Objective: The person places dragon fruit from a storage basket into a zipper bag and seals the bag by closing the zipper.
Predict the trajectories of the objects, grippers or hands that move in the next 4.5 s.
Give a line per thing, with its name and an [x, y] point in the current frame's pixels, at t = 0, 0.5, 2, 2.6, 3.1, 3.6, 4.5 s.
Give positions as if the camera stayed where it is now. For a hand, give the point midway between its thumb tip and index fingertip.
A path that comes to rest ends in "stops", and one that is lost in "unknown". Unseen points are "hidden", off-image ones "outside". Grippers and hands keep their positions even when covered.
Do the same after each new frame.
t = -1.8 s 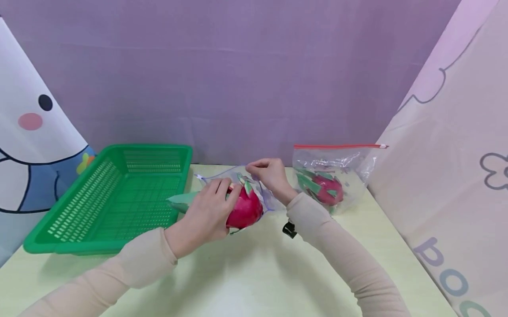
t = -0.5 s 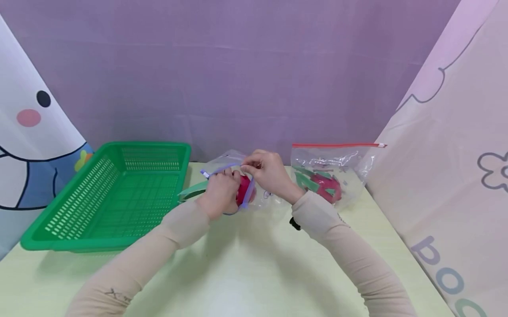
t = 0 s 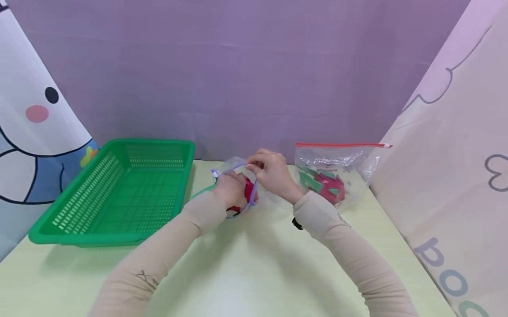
pink dragon fruit with green leaves: [245, 194] [250, 190] [247, 192] [245, 192] [251, 195] [253, 191] [256, 188]
clear bag with blue zipper: [246, 186] [252, 187] [250, 188] [252, 188] [257, 190] [258, 187] [261, 187]
left hand: [239, 192] [242, 188] [242, 193] [229, 190] [233, 190] [229, 181] [232, 173]
right hand: [243, 166] [250, 162] [258, 159] [260, 159] [266, 160] [269, 160] [282, 206]

